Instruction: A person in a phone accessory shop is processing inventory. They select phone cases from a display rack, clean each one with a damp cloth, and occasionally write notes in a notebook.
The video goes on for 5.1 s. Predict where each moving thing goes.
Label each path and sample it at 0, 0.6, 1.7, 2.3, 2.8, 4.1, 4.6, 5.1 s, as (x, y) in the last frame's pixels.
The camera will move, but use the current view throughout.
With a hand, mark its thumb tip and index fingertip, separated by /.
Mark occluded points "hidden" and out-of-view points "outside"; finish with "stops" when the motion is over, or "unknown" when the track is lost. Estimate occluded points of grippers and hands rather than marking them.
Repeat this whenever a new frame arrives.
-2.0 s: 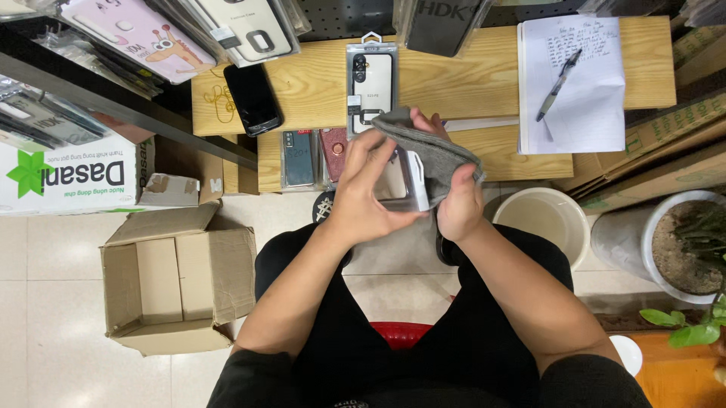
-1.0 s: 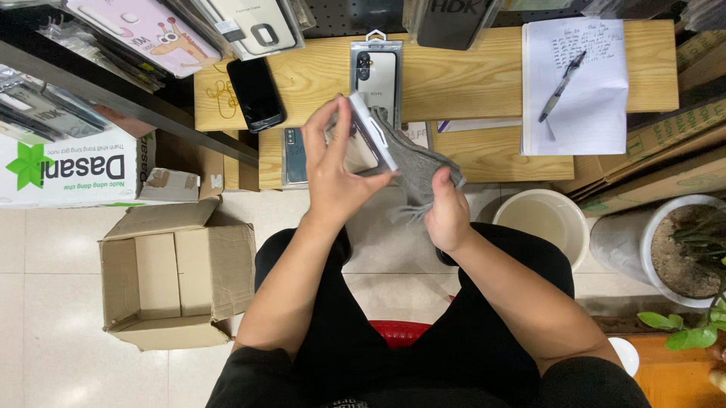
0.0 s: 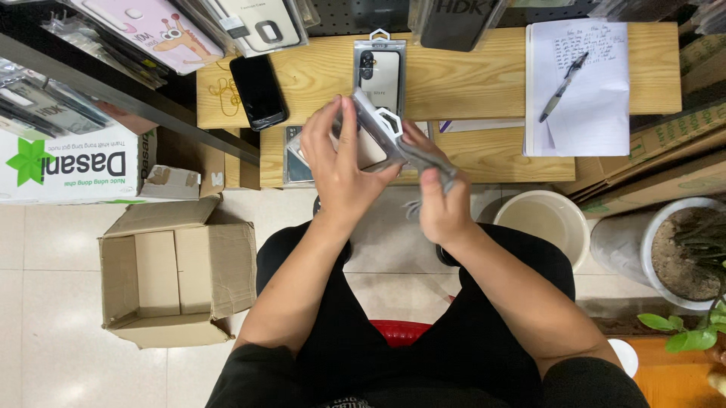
white IRIS phone case package: (358, 143) (346, 144) (352, 166) (347, 172) (336, 149) (336, 121) (397, 195) (368, 178)
grey cleaning cloth: (424, 162) (409, 178) (423, 137) (408, 139) (398, 162) (397, 177) (413, 128) (370, 170)
white plastic hang tab: (389, 120) (379, 119) hidden hidden (373, 110) (348, 96) (354, 98) (358, 100)
left hand: (398, 153)/(349, 104) (388, 145)/(333, 108) (420, 175)/(388, 116) (415, 180)/(396, 121) (383, 163)/(332, 94) (371, 144)/(297, 79) (385, 160)/(393, 108) (315, 110)/(357, 91)
right hand: (432, 171)/(402, 138) (406, 189)/(393, 150) (407, 171)/(399, 124) (396, 164)/(393, 125) (397, 177)/(379, 155) (404, 173)/(384, 156) (426, 171)/(408, 110) (356, 239)/(326, 197)

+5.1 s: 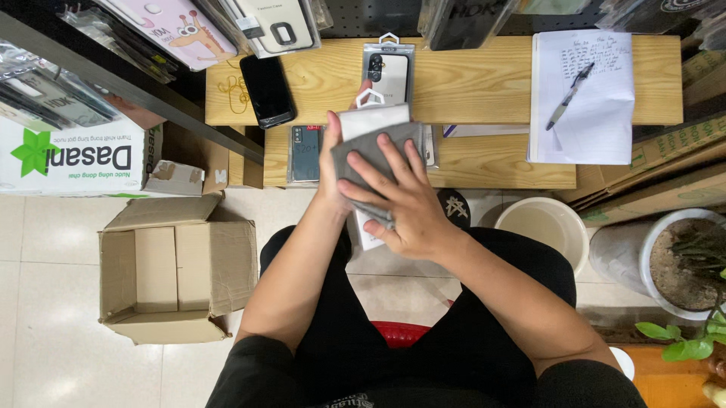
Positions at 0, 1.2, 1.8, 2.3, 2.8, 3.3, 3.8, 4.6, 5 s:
white IRIS phone case package: (377, 176) (337, 143) (346, 150) (396, 179) (401, 199) (365, 161) (363, 165) (397, 192) (408, 184)
grey cleaning cloth: (380, 168) (404, 164) (395, 164) (443, 141) (409, 145) (463, 116) (468, 103) (474, 98) (474, 98)
white plastic hang tab: (370, 99) hidden (319, 78) (395, 110) (369, 100) (344, 89) (351, 91) hidden hidden
left hand: (328, 107)/(368, 90) (273, 124)/(318, 108) (278, 104)/(333, 82) (359, 136)/(396, 111) (364, 134)/(403, 121) (304, 104)/(358, 94) (312, 104)/(372, 100) (388, 137)/(414, 144) (391, 133)/(418, 142)
right hand: (364, 235)/(336, 193) (402, 215)/(398, 159) (402, 189)/(386, 159) (465, 134)/(450, 121) (392, 193)/(379, 146) (502, 84)/(484, 100) (471, 116)/(490, 113) (430, 155)/(417, 145) (431, 143)/(418, 138)

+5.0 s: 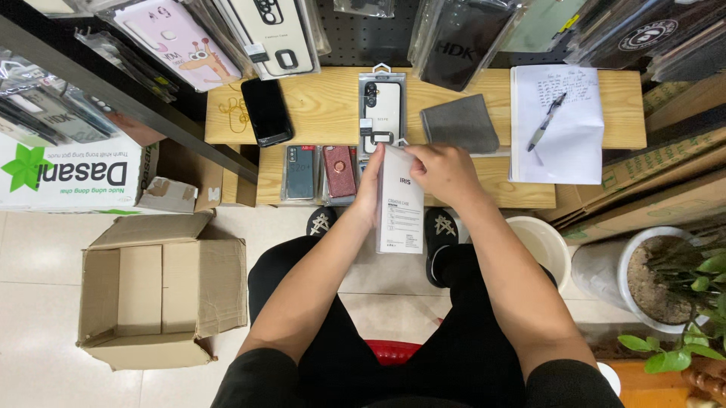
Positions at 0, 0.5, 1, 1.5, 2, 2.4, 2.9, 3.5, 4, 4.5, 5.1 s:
white IRIS phone case package: (400, 201) (388, 225) (396, 214) (387, 207) (351, 156) (367, 131) (371, 125) stops
white plastic hang tab: hidden (409, 164) (422, 169) (436, 156) (453, 142) (454, 143) (444, 156) (417, 159) (379, 140) (384, 143) (396, 150)
left hand: (384, 153)/(409, 163) (376, 172)/(414, 152) (387, 190)/(416, 151) (362, 165)/(395, 138) (310, 113)/(336, 115) (321, 124)/(329, 125) (358, 133)/(320, 132) (408, 182)/(406, 152) (386, 158)/(386, 148) (391, 163)/(386, 152) (404, 171)/(394, 159)
right hand: (421, 162)/(409, 157) (440, 164)/(426, 159) (438, 154)/(425, 162) (433, 158)/(427, 157) (445, 159)/(446, 138) (443, 162)/(448, 137) (429, 179)/(445, 149) (412, 184)/(414, 147) (408, 186)/(410, 182) (531, 359)/(544, 375) (530, 120)/(538, 124)

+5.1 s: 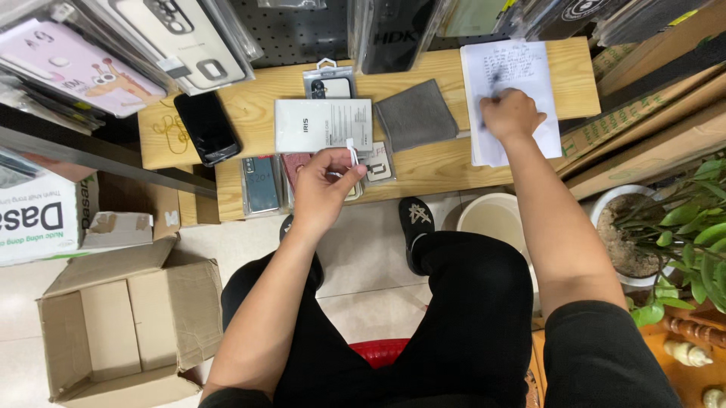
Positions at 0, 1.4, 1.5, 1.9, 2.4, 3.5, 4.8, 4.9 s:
grey cleaning cloth: (416, 114) (416, 114) (416, 114) (409, 121) (353, 153) (331, 189) (335, 186) (339, 186)
white plastic hang tab: (353, 153) (348, 145) (344, 145) (338, 158) (362, 169) (334, 166) (351, 179) (352, 179)
black and grey pen: (493, 95) (506, 115) stops
left hand: (364, 174)/(352, 162) (360, 168)/(351, 157) (355, 165)/(350, 152) (342, 176)/(345, 161) (356, 173)/(361, 169) (344, 175)/(345, 176) (366, 192)/(347, 166) (367, 193)/(348, 167)
right hand: (487, 101)/(496, 104) (465, 120)/(482, 115) (443, 125)/(464, 134) (434, 120)/(440, 131) (391, 166)/(403, 165) (356, 203)/(349, 209) (372, 168)/(362, 175) (377, 166)/(369, 175)

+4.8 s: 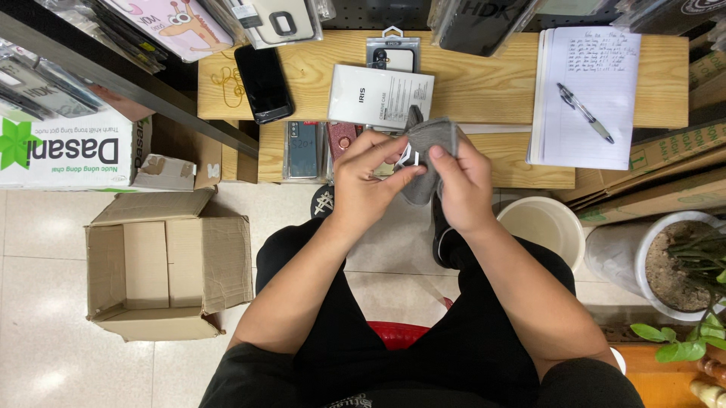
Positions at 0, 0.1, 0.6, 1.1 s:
grey cleaning cloth: (429, 156) (429, 157) (424, 164) (420, 168)
right hand: (435, 147)/(422, 153) (440, 146)/(429, 155) (429, 148)/(421, 154) (417, 150)/(412, 158)

